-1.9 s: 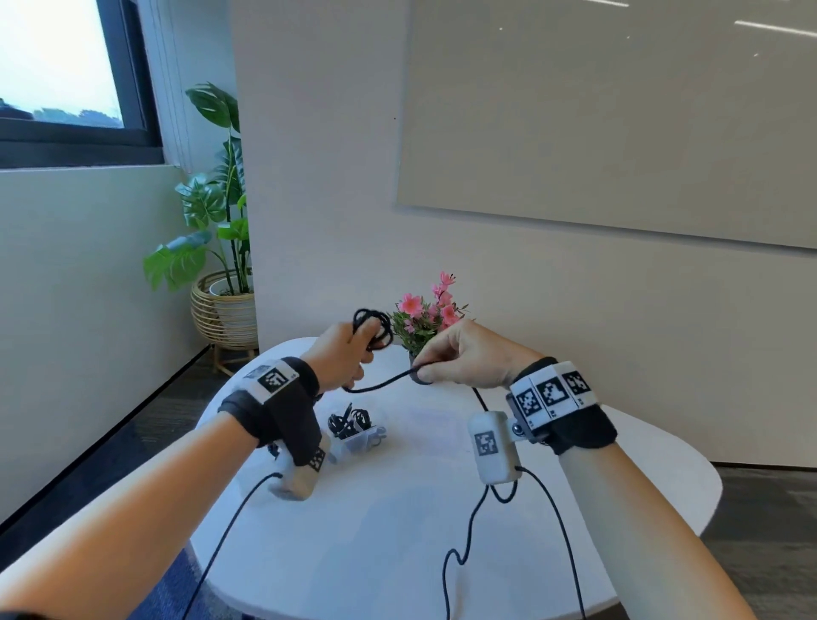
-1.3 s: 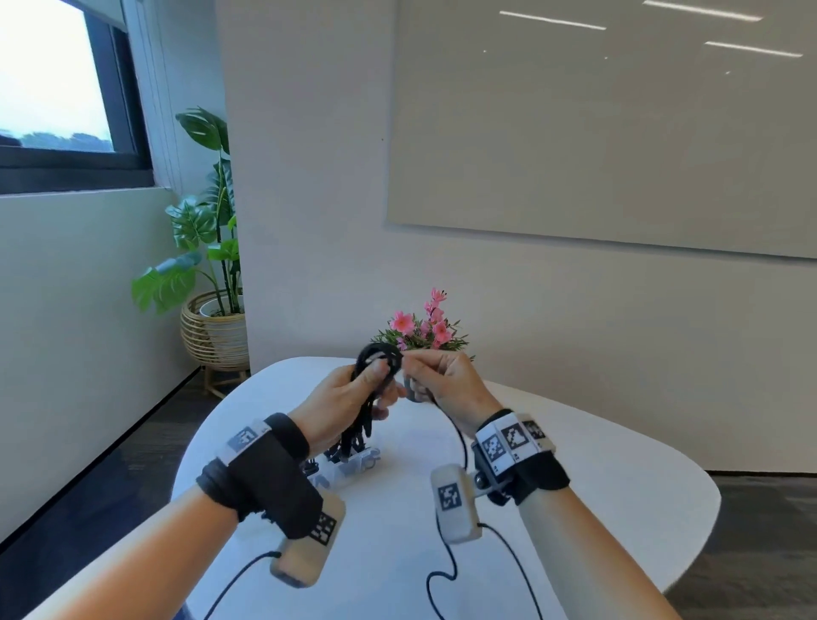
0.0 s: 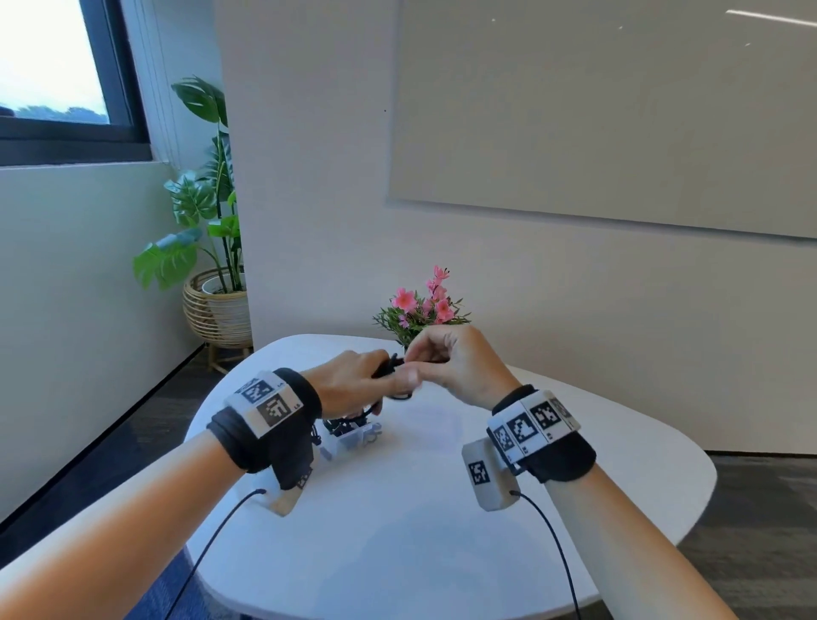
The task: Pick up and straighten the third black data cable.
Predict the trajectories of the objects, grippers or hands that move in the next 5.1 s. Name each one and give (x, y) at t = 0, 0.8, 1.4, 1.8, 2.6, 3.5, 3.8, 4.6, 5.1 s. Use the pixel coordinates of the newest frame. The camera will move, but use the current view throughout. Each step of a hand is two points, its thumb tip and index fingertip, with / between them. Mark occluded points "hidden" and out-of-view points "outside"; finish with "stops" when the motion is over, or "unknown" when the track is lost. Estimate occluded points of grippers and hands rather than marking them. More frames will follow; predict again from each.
black data cable: (383, 372) (388, 376) (368, 350) (332, 330) (385, 432) (391, 438) (381, 395) (383, 417) (397, 404)
left hand: (427, 376)/(393, 386) (406, 401)/(396, 378) (388, 329)/(396, 348) (346, 299)/(351, 320) (392, 446)/(366, 452) (382, 439)/(387, 427) (383, 410)/(380, 401) (389, 411)/(385, 411) (387, 417)/(399, 410)
right hand: (397, 371)/(405, 359) (391, 349)/(389, 355) (410, 345)/(398, 351) (361, 423)/(366, 446) (384, 395)/(379, 395) (379, 430)/(397, 428) (406, 380)/(396, 384) (390, 420)/(402, 422) (408, 373)/(403, 374)

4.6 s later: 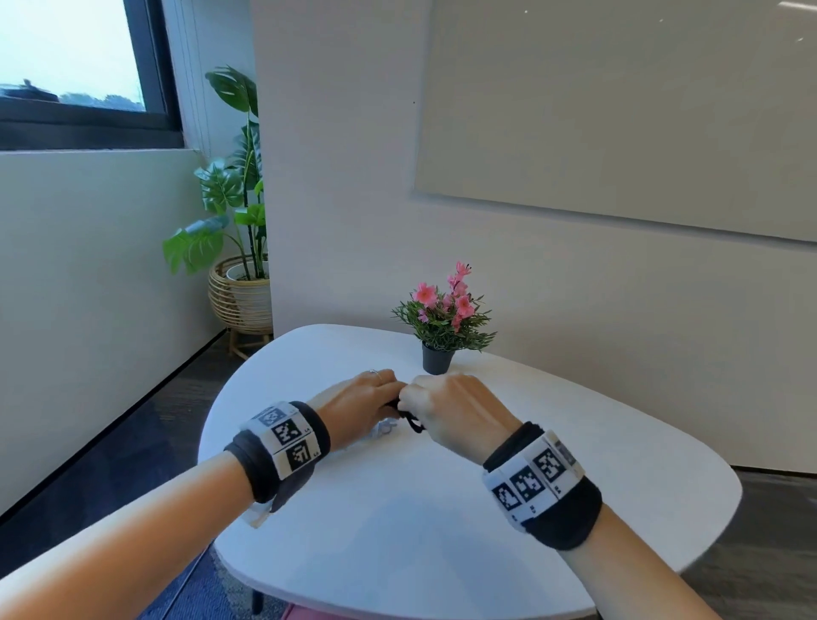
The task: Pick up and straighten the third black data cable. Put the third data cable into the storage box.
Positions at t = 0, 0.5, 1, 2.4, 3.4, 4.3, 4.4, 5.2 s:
black data cable: (402, 409) (415, 393) (390, 357) (352, 374) (360, 392) (362, 406) (360, 407) (284, 395)
left hand: (408, 404)/(403, 403) (406, 409)/(419, 404) (393, 364)/(398, 325) (354, 357)/(367, 354) (364, 386)/(375, 373) (385, 415)/(385, 376) (382, 411)/(385, 387) (296, 400)/(301, 401)
right hand: (409, 412)/(421, 416) (429, 367)/(424, 368) (424, 365)/(418, 337) (395, 359)/(406, 334) (380, 399)/(378, 393) (376, 395)/(376, 392) (384, 394)/(383, 390) (317, 393)/(322, 372)

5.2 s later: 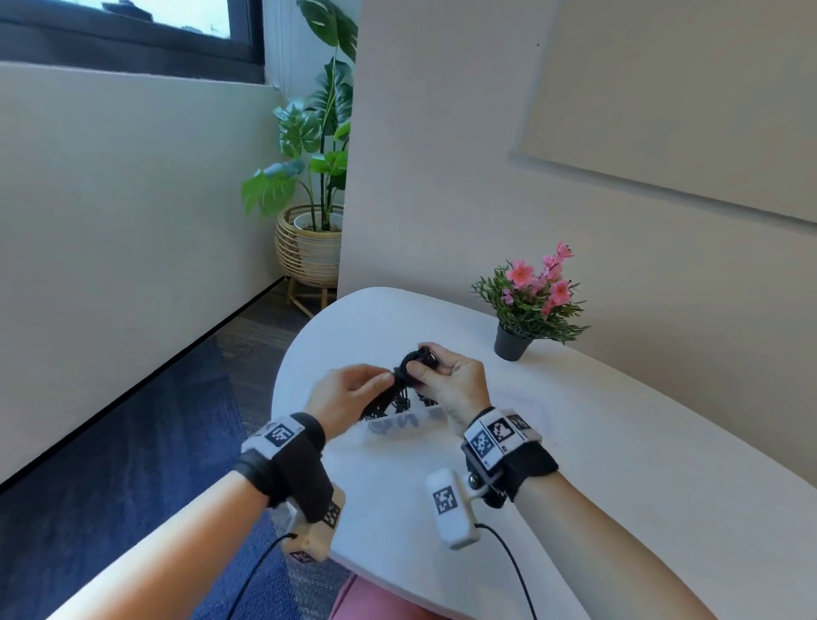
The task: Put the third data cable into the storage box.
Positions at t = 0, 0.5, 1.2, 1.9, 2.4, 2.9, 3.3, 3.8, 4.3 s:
black data cable: (401, 380) (329, 367) (322, 401) (322, 406) (320, 405) (330, 399) (330, 399) (330, 399) hidden
left hand: (388, 375)/(390, 376) (328, 428)/(330, 396) (333, 425)/(324, 369) (339, 425)/(334, 405) (321, 393)/(312, 406) (353, 421)/(355, 386) (357, 434)/(358, 394) (345, 423)/(381, 395) (367, 426)/(383, 399)
right hand: (409, 371)/(414, 348) (342, 355)/(345, 346) (357, 391)/(347, 374) (342, 408)/(346, 398) (342, 413)/(354, 404) (351, 426)/(354, 420) (422, 406)/(430, 366) (431, 418)/(439, 381) (461, 425)/(451, 406)

